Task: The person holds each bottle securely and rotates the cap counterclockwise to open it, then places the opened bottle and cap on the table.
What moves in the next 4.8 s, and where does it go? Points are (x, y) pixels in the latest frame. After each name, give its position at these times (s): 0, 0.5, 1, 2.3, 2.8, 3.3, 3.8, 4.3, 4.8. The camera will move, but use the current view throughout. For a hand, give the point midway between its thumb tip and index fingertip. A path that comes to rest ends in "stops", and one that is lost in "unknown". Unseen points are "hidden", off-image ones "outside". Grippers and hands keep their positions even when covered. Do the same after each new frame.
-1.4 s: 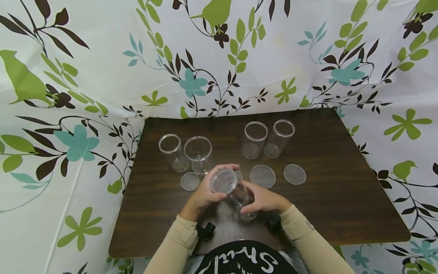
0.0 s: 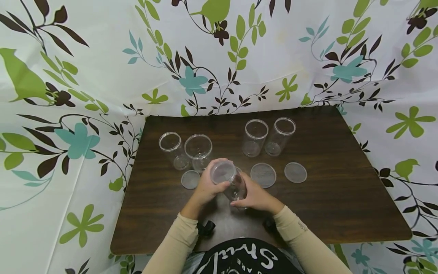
clear plastic jar: (232, 188) (230, 188) (231, 196) (231, 196) (231, 186) (231, 187) (231, 200) (234, 179) (235, 187)
round translucent jar lid: (223, 172) (221, 170) (220, 175) (221, 175) (221, 168) (221, 168) (221, 181) (226, 165) (231, 169)
left hand: (228, 172) (226, 170) (225, 176) (225, 176) (226, 167) (218, 165) (222, 181) (228, 164) (221, 168)

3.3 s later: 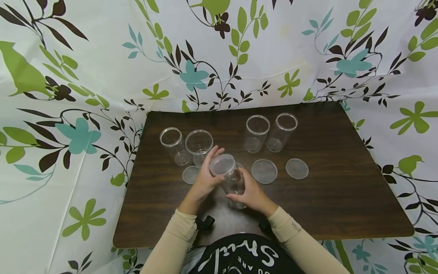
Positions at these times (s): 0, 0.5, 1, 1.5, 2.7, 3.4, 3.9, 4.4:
clear plastic jar: (232, 183) (232, 196) (235, 175) (236, 183) (233, 175) (236, 202) (230, 184) (238, 160)
round translucent jar lid: (222, 164) (221, 177) (227, 161) (232, 165) (224, 164) (223, 182) (216, 164) (211, 178)
left hand: (219, 160) (223, 177) (229, 160) (222, 164) (222, 158) (218, 175) (218, 162) (215, 177)
right hand: (229, 184) (229, 191) (233, 179) (233, 183) (232, 181) (231, 202) (229, 186) (236, 162)

